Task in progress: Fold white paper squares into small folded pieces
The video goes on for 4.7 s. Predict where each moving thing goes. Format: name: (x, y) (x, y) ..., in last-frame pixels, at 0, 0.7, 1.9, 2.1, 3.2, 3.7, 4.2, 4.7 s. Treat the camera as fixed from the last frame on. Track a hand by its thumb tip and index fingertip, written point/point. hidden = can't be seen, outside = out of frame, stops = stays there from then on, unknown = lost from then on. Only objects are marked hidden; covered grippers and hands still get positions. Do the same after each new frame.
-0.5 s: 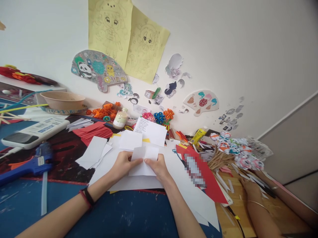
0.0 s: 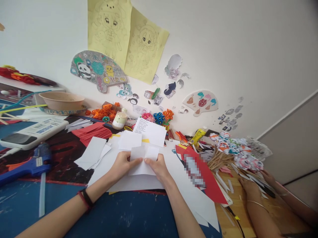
left hand: (142, 158)/(139, 163) (142, 156)/(134, 163) (144, 157)/(141, 161) (144, 156)/(143, 159) (142, 155)/(135, 163) (141, 156)/(132, 164) stops

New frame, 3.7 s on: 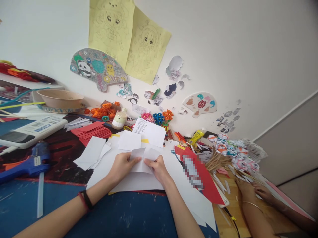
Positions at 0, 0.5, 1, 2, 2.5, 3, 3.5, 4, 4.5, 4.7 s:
white paper square: (143, 159) (143, 160) (144, 158) (145, 158) stops
left hand: (141, 156)/(132, 165) (141, 157)/(129, 164) (140, 156)/(131, 164) (142, 156)/(137, 163) (141, 155)/(138, 160) (144, 156)/(143, 160) (143, 159)/(139, 166) (143, 159)/(142, 165) stops
right hand: (146, 160)/(145, 154) (146, 160)/(146, 154) (147, 159)/(146, 154) (147, 162)/(145, 156) (147, 162)/(145, 159) (148, 161)/(147, 163) stops

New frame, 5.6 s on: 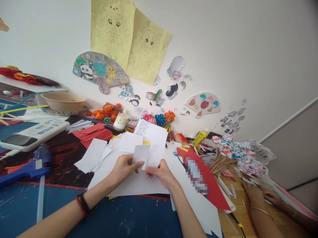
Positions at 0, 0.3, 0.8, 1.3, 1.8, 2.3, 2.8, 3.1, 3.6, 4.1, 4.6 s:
white paper square: (148, 157) (147, 157) (143, 156) (145, 158) (147, 162) (138, 149) (95, 152) (94, 155) (96, 156) (100, 156) (94, 159)
left hand: (144, 161)/(141, 168) (146, 165)/(142, 167) (144, 163)/(139, 170) (146, 163)/(140, 168) (143, 160)/(138, 168) (136, 148)/(130, 154) (94, 148)/(91, 151) (90, 144)/(87, 148) (89, 145)/(91, 149) (90, 147)/(93, 151) (134, 152)/(131, 150)
right hand: (147, 169)/(147, 169) (147, 169)/(148, 170) (150, 166)/(150, 168) (155, 159)/(152, 172) (149, 165)/(146, 182) (153, 159)/(147, 166) (149, 161)/(144, 166) (139, 165)/(133, 164) (109, 159)/(104, 159) (112, 164)/(106, 163) (157, 151)/(152, 147)

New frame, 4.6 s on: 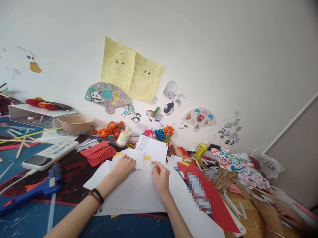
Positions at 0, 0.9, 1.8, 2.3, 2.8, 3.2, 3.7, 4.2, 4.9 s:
white paper square: (135, 159) (146, 160) (145, 168) (146, 169) (148, 173) (145, 168) (147, 168) (149, 170) (144, 178)
left hand: (136, 167)/(134, 166) (139, 158)/(137, 161) (138, 179)/(147, 160) (142, 185)/(148, 162) (144, 167)/(145, 162) (136, 164)/(137, 165) (140, 174)/(147, 169) (146, 173)/(148, 166) (144, 165)/(145, 172)
right hand: (157, 165)/(152, 162) (153, 166)/(153, 162) (146, 174)/(143, 183) (147, 172)/(145, 180) (156, 165)/(154, 173) (150, 168)/(150, 179) (152, 167)/(148, 178) (153, 167)/(151, 177) (150, 170)/(150, 178)

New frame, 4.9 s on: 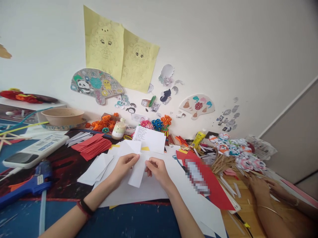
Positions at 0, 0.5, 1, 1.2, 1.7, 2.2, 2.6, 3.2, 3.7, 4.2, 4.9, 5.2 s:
white paper square: (139, 169) (139, 171) (139, 172) (138, 174) (142, 175) (143, 171) (143, 170) (146, 165) (151, 159) (142, 163) (145, 173) (153, 162)
left hand: (140, 155)/(141, 163) (139, 156)/(139, 162) (138, 155)/(139, 161) (138, 155)/(136, 164) (138, 155)/(134, 166) (142, 159)/(137, 171) (143, 159)/(134, 172) (143, 161)/(135, 171) (143, 161)/(140, 171) (140, 157)/(140, 164) (142, 165)/(139, 172) (134, 158)/(134, 166)
right hand: (147, 160)/(147, 168) (147, 161)/(146, 169) (147, 162)/(147, 171) (147, 163)/(148, 172) (149, 162)/(151, 172) (151, 159)/(153, 171) (152, 158)/(153, 170) (155, 155)/(155, 166) (161, 153)/(160, 163) (151, 162)/(150, 169) (150, 159)/(150, 164) (160, 154)/(161, 160)

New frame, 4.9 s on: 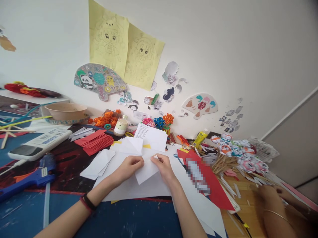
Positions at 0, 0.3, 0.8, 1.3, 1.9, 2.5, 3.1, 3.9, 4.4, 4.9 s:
white paper square: (147, 170) (154, 160) (145, 170) (148, 171) (147, 166) (147, 162) (141, 154) (146, 172) (150, 179) (131, 140)
left hand: (144, 162)/(141, 169) (136, 155)/(136, 163) (141, 157)/(136, 165) (142, 158)/(137, 167) (140, 154)/(135, 163) (139, 152)/(133, 162) (133, 145)/(127, 155) (144, 158)/(140, 168) (146, 161)/(142, 171) (124, 138)/(123, 144)
right hand: (153, 157)/(152, 162) (162, 152)/(163, 158) (150, 163)/(148, 168) (150, 163)/(149, 169) (153, 164)/(153, 166) (159, 161)/(159, 164) (167, 155)/(166, 159) (147, 160)/(146, 162) (149, 166)/(147, 167) (164, 155)/(163, 159)

